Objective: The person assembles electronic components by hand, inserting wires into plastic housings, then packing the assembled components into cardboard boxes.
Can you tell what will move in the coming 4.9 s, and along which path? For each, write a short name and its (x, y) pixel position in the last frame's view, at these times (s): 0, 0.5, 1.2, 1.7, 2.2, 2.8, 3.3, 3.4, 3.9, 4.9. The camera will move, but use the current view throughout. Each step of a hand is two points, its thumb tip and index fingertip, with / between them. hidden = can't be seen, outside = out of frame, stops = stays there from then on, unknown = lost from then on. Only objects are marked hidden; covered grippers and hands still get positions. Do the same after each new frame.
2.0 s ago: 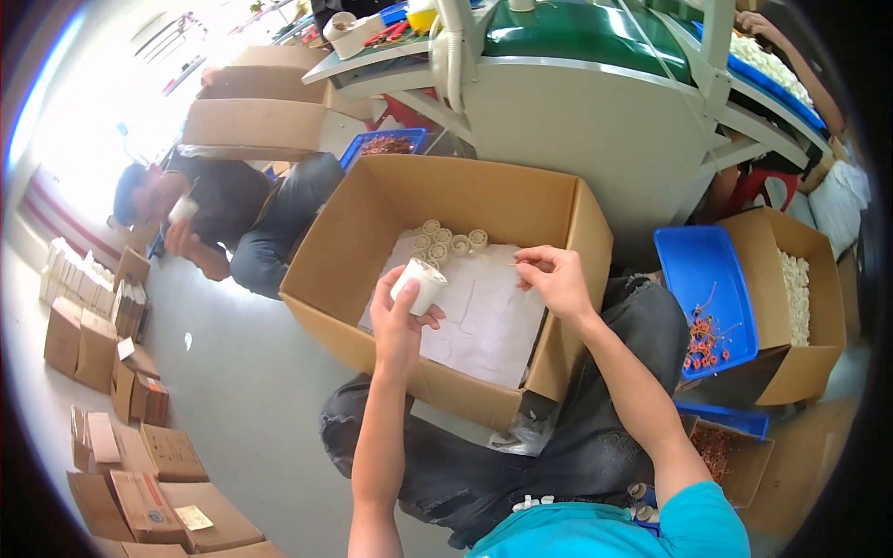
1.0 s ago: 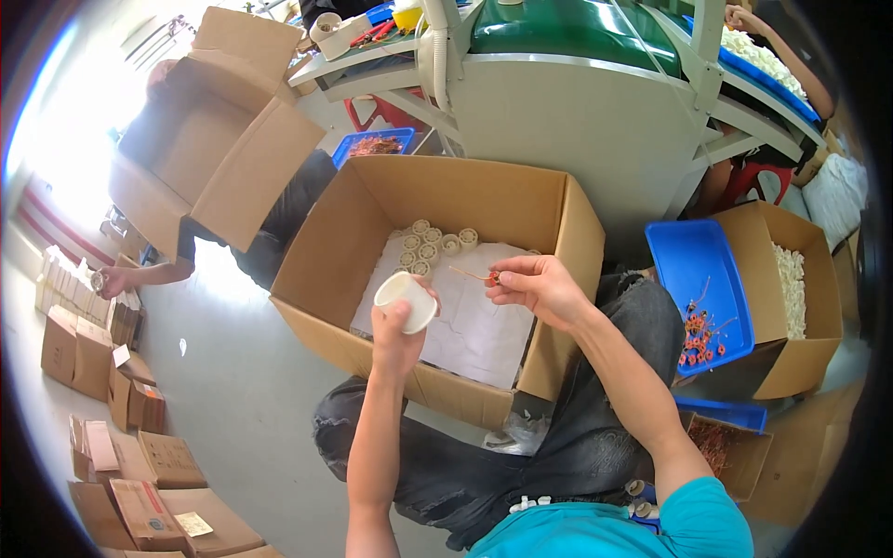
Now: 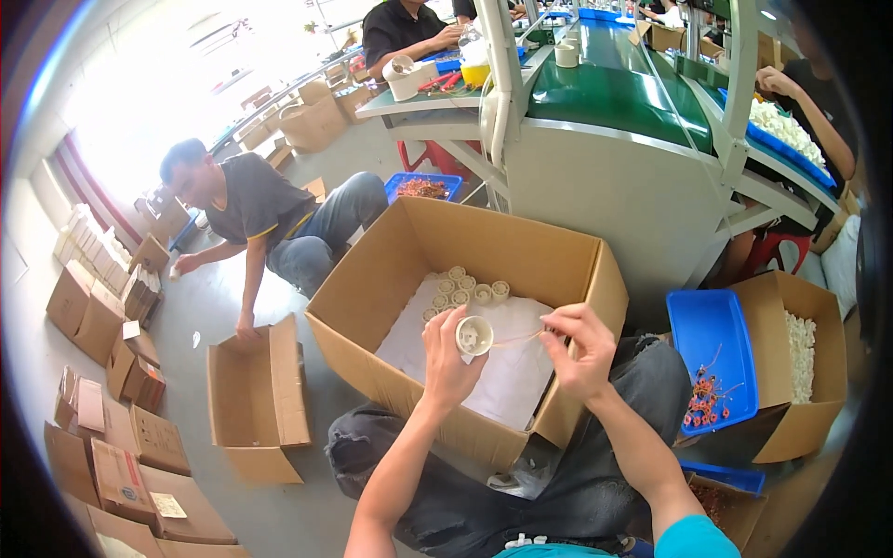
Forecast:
white plastic housing: (473, 336) (481, 343) (497, 355) (500, 355) (498, 355) (542, 141) (553, 67) (571, 70) hidden hidden
white plastic housing: (442, 327) (442, 327) (442, 327) (442, 327) (442, 327) (442, 327) (442, 327) (442, 327) (462, 326) (536, 322)
left hand: (487, 349)/(465, 310) (495, 348)/(476, 319) (506, 356)/(494, 336) (515, 356)/(497, 334) (512, 355)/(494, 336) (561, 165)/(539, 114) (566, 81)/(553, 52) (577, 77)/(561, 45) (450, 340)/(441, 317) (540, 346)/(524, 306)
right hand: (545, 334)/(547, 321) (521, 343)/(524, 330) (501, 362)/(496, 352) (504, 359)/(499, 350) (503, 359)/(497, 351) (558, 309)/(557, 287) (537, 332)/(536, 309) (542, 335)/(540, 311) (521, 378)/(516, 354) (621, 312)/(618, 292)

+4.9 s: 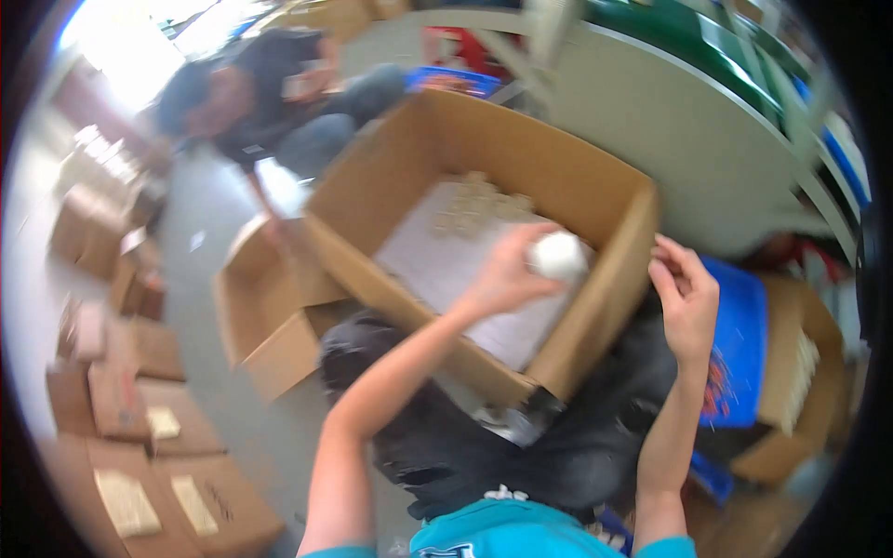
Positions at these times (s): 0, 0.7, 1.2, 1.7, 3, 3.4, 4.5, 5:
white plastic housing: (555, 257) (521, 250) (527, 251) (521, 255) (497, 280) (508, 277) (496, 270) (511, 280)
orange wired component: hidden hidden hidden hidden (546, 246) (547, 246) (517, 272) hidden
left hand: (553, 284)/(542, 233) (556, 259)/(548, 245) (562, 257)/(547, 242) (561, 262)/(545, 244) (524, 320)/(514, 282) (522, 290)/(506, 254) (514, 276)/(499, 242) (520, 278)/(517, 250)
right hand: (653, 270)/(655, 245) (729, 363)/(730, 360) (740, 356)/(745, 343) (775, 345)/(780, 331) (550, 255)/(547, 237) (547, 254)/(549, 236) (518, 286)/(520, 267) (511, 285)/(510, 276)

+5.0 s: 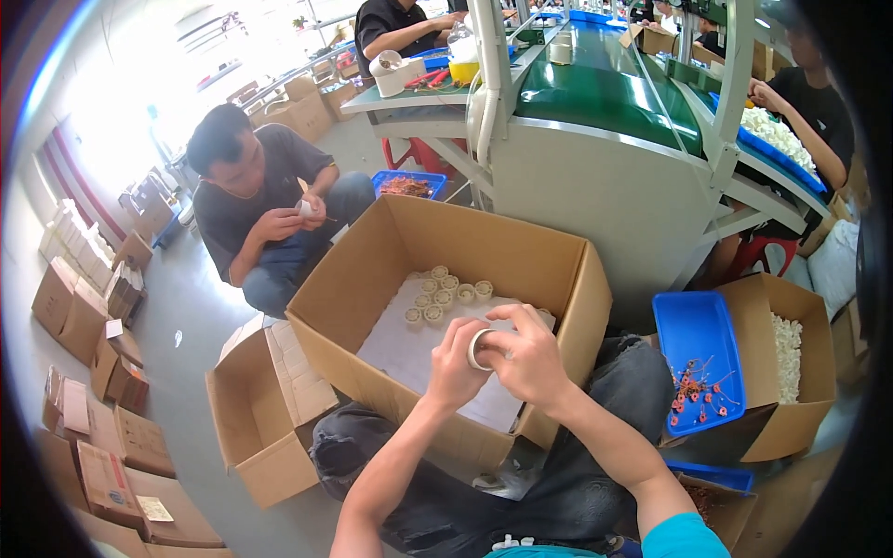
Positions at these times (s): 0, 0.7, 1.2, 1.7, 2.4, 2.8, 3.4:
white plastic housing: (483, 349) (496, 349) (490, 350) (499, 256) hidden hidden hidden
left hand: (492, 349)/(485, 325) (505, 352)/(494, 325) (502, 354)/(493, 328) (523, 271)/(505, 233) (553, 74)/(538, 71) (411, 191)/(397, 194) (646, 162)/(637, 155)
right hand: (484, 354)/(482, 347) (495, 349)/(486, 342) (490, 352)/(483, 342) (531, 309)/(535, 284) (514, 327)/(512, 309) (502, 327)/(499, 312) (515, 320)/(511, 306)

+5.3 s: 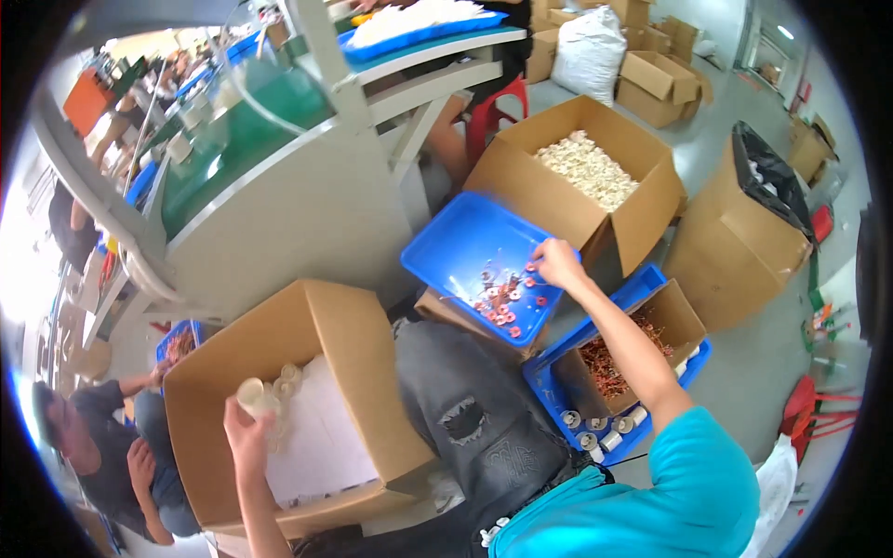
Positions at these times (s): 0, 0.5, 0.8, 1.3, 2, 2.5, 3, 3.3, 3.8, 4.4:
white plastic housing: (257, 398) (321, 459) (324, 461) (283, 473) (273, 476) (280, 470) (282, 470) (281, 472) (296, 465) (299, 469)
orange wired component: hidden (520, 251) (518, 228) (298, 383) (287, 397) (286, 460) (284, 458) (286, 460) (289, 464) hidden
left hand: (269, 418)/(251, 396) (329, 466)/(322, 440) (332, 467)/(320, 439) (298, 474)/(288, 439) (301, 465)/(272, 460) (299, 457)/(253, 459) (302, 457)/(258, 459) (301, 456)/(256, 461) (305, 451)/(274, 458) (315, 450)/(275, 459)
right hand: (526, 265)/(522, 260) (525, 255)/(518, 243) (522, 206)/(516, 201) (305, 378)/(288, 371) (298, 398)/(285, 394) (299, 448)/(283, 450) (296, 450)/(279, 453) unknown

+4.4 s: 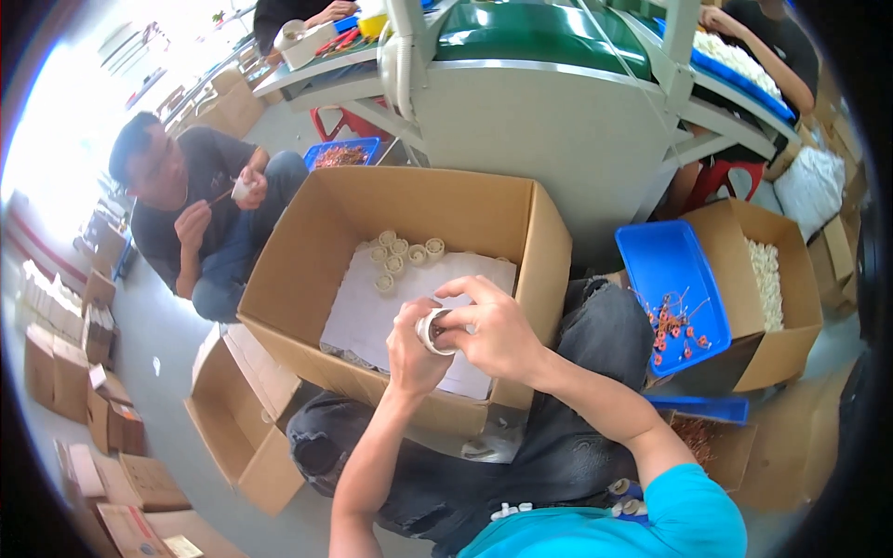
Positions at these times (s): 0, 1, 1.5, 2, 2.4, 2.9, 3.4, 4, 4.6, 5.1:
white plastic housing: (437, 331) (429, 329) (443, 126) (452, 18) (465, 13) (483, 8) (483, 8) (483, 8) hidden hidden
white plastic housing: (384, 283) (384, 283) (384, 283) (384, 283) (384, 283) (374, 289) (416, 234) (456, 294) (396, 311) (402, 329)
orange wired component: hidden hidden hidden hidden hidden hidden hidden (705, 342) (486, 257) (464, 286)
left hand: (460, 325)/(426, 306) (448, 325)/(436, 302) (470, 145)/(432, 107) (464, 20)/outside (429, 185)/(417, 166) (378, 303)/(363, 279) (416, 259)/(399, 226) (431, 304)/(437, 273) (430, 329)/(414, 281) (429, 357)/(428, 319)
right hand: (445, 338)/(438, 324) (435, 335)/(429, 328) (486, 264)/(487, 231) (442, 329)/(440, 288) (450, 345)/(442, 296) (441, 344)/(440, 290) (638, 263)/(645, 237) (707, 311)/(710, 308) (499, 259)/(487, 242) (470, 287)/(462, 273)

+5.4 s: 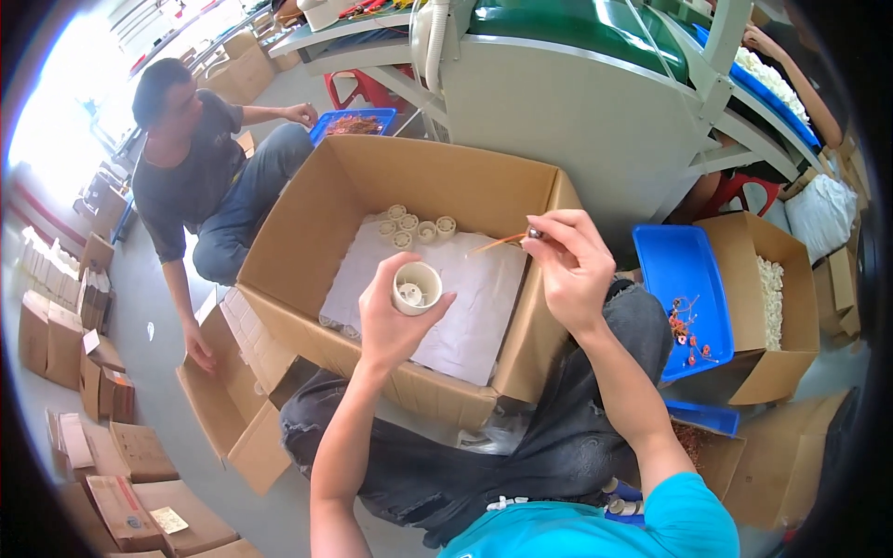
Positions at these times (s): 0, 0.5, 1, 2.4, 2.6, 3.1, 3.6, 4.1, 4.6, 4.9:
white plastic housing: (416, 287) (438, 300) (450, 302) (461, 304) (461, 306) (438, 196) outside hidden hidden hidden
orange wired component: (522, 236) (476, 288) (463, 299) hidden hidden hidden hidden hidden hidden hidden
left hand: (451, 298)/(420, 259) (468, 299)/(439, 268) (466, 303)/(447, 270) (467, 304)/(460, 278) (468, 308)/(462, 281) (466, 212)/(444, 164) outside (516, 24)/outside (447, 248)/(437, 223) (448, 241)/(439, 218)
right hand: (526, 246)/(528, 225) (490, 289)/(492, 275) (467, 307)/(460, 287) (458, 309)/(451, 299) (456, 311)/(450, 301) (507, 247)/(505, 223) (477, 286)/(470, 267) (462, 321)/(453, 297) (455, 328)/(446, 305) (449, 330)/(439, 308)

